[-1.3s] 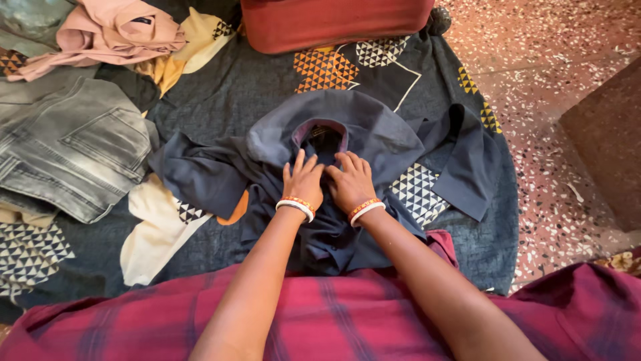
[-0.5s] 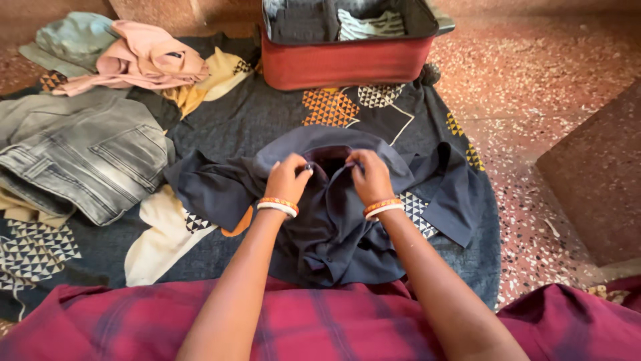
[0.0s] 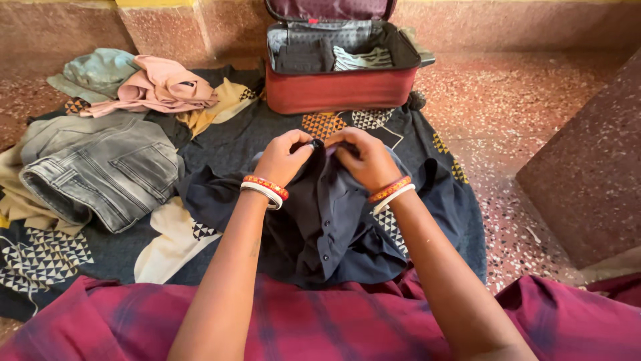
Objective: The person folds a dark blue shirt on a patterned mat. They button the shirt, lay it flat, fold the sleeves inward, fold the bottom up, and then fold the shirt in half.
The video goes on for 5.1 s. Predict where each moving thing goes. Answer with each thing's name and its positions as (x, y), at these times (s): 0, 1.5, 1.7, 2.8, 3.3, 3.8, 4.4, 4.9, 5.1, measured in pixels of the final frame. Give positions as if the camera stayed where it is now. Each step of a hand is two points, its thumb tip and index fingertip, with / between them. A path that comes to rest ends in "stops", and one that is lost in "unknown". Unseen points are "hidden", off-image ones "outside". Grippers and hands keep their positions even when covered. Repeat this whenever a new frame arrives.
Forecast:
left hand: (311, 147)/(310, 145) (323, 151)/(319, 149) (317, 154)/(316, 156) (326, 161)/(319, 152) (322, 166)/(319, 155) (321, 165)/(318, 163) (303, 181)/(304, 182) (305, 179)/(306, 177) (307, 180)/(305, 171)
right hand: (338, 150)/(329, 143) (331, 149)/(330, 141) (329, 152)/(327, 148) (335, 154)/(338, 149) (333, 156)/(336, 156) (335, 166)/(331, 161) (326, 218)/(327, 204) (350, 166)/(344, 161) (352, 157)/(349, 150)

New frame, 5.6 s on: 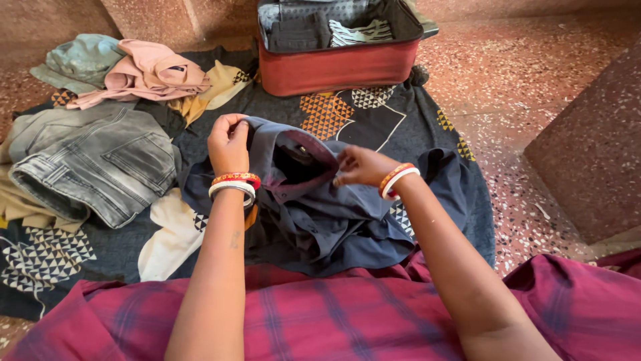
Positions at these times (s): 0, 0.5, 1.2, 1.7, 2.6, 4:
dark blue button-up shirt: (325, 209) (326, 204) (363, 183) (371, 196) (374, 192) (366, 103)
left hand: (245, 121)/(247, 120) (244, 120)/(244, 119) (272, 55)/(263, 51) (262, 143)/(257, 118) (248, 99)/(252, 96) outside
right hand: (337, 184)/(339, 163) (369, 173)/(369, 167) (484, 81)/(485, 71) (501, 102)/(496, 86) (522, 85)/(506, 89) outside

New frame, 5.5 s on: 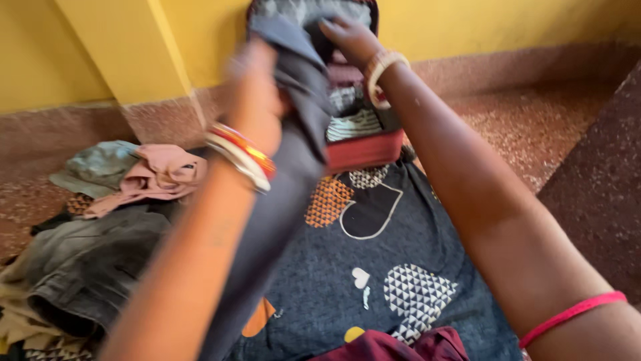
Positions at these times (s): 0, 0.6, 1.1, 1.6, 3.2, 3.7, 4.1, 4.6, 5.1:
dark blue button-up shirt: (275, 191) (335, 266) (332, 251) (325, 251) (329, 234) (319, 208) (316, 140) (307, 228) (311, 226)
left hand: (287, 65)/(278, 63) (336, 235)/(336, 238) (318, 299)/(309, 288) (292, 295)/(293, 290) (216, 261)/(215, 258) (189, 175)/(191, 175) (146, 116)/(150, 108) (227, 273)/(223, 265) (275, 306)/(271, 286)
right hand: (307, 43)/(308, 46) (405, 216)/(406, 215) (335, 318)/(333, 311) (341, 262)/(333, 262) (427, 231)/(421, 224) (440, 174)/(437, 179) unknown

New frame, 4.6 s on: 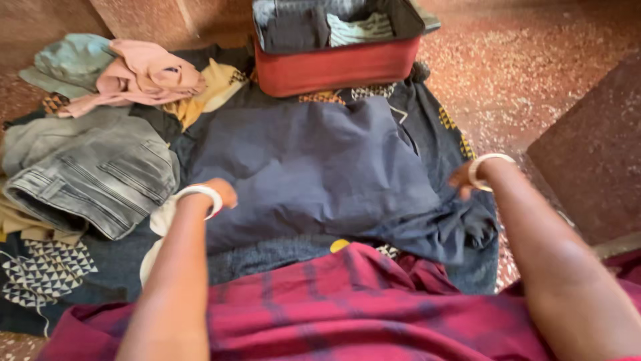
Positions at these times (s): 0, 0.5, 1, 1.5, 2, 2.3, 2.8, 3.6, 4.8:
dark blue button-up shirt: (316, 170) (320, 169) (310, 165) (318, 185) (317, 183) (317, 183) (333, 175) (327, 181) (327, 187)
left hand: (233, 209)/(228, 201) (279, 244)/(277, 225) (253, 227)/(246, 215) (232, 254)/(225, 255) (332, 179)/(323, 166) (336, 185)/(323, 168) (338, 181)/(324, 164) (358, 213)/(342, 188) (364, 241)/(352, 204)
right hand: (458, 187)/(449, 176) (387, 232)/(383, 225) (392, 188)/(385, 188) (396, 245)/(389, 246) (435, 170)/(437, 173) (417, 152)/(427, 148) (455, 136)/(457, 124) (398, 225)/(387, 214) (464, 211)/(459, 205)

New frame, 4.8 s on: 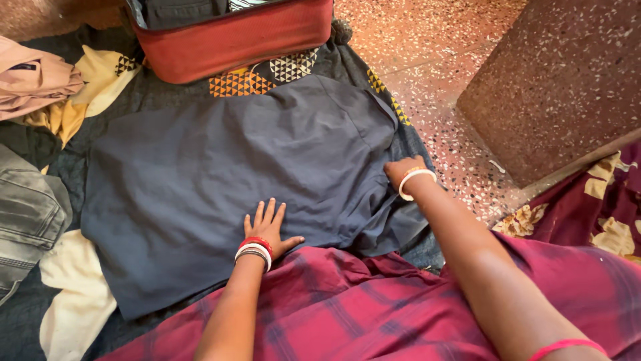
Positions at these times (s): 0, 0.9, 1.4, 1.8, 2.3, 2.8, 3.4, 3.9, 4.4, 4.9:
dark blue button-up shirt: (250, 186) (251, 189) (256, 189) (255, 187) (257, 184) (264, 179) (251, 181) stops
left hand: (303, 242)/(282, 202) (295, 233)/(276, 200) (295, 251)/(272, 207) (291, 260)/(270, 211) (247, 227)/(227, 206) (135, 268)/(100, 283) (106, 279)/(91, 277) (237, 223)/(220, 203) (156, 235)/(123, 233) (287, 201)/(276, 177)
right hand: (400, 180)/(394, 174) (373, 180)/(390, 170) (388, 166)/(390, 160) (367, 238)/(365, 239) (286, 199)/(282, 191) (220, 280)/(214, 268) (216, 289)/(213, 283) (248, 234)/(239, 210) (302, 185)/(306, 162) (291, 192)/(290, 169)

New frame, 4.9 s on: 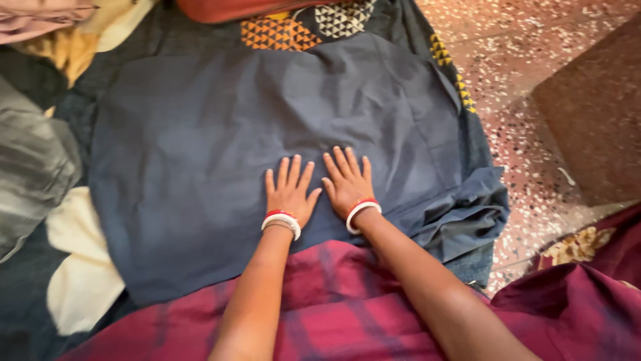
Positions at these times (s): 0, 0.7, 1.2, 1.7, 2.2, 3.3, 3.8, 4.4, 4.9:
dark blue button-up shirt: (285, 165) (285, 165) (285, 165) (284, 159) (280, 151) (283, 151) (281, 151) (280, 150) (279, 139)
left hand: (320, 191)/(311, 161) (294, 175)/(277, 152) (307, 150)/(292, 123) (292, 133)/(276, 109) (286, 130)/(260, 103) (284, 130)/(260, 107) (285, 129)/(268, 108) (241, 64)/(237, 67) outside
right hand: (326, 181)/(328, 154) (369, 144)/(378, 119) (349, 142)/(349, 118) (362, 74)/(361, 58) (334, 84)/(332, 84) (304, 50)/(312, 15) (331, 108)/(331, 86) (356, 89)/(360, 68) (354, 88)/(359, 68)

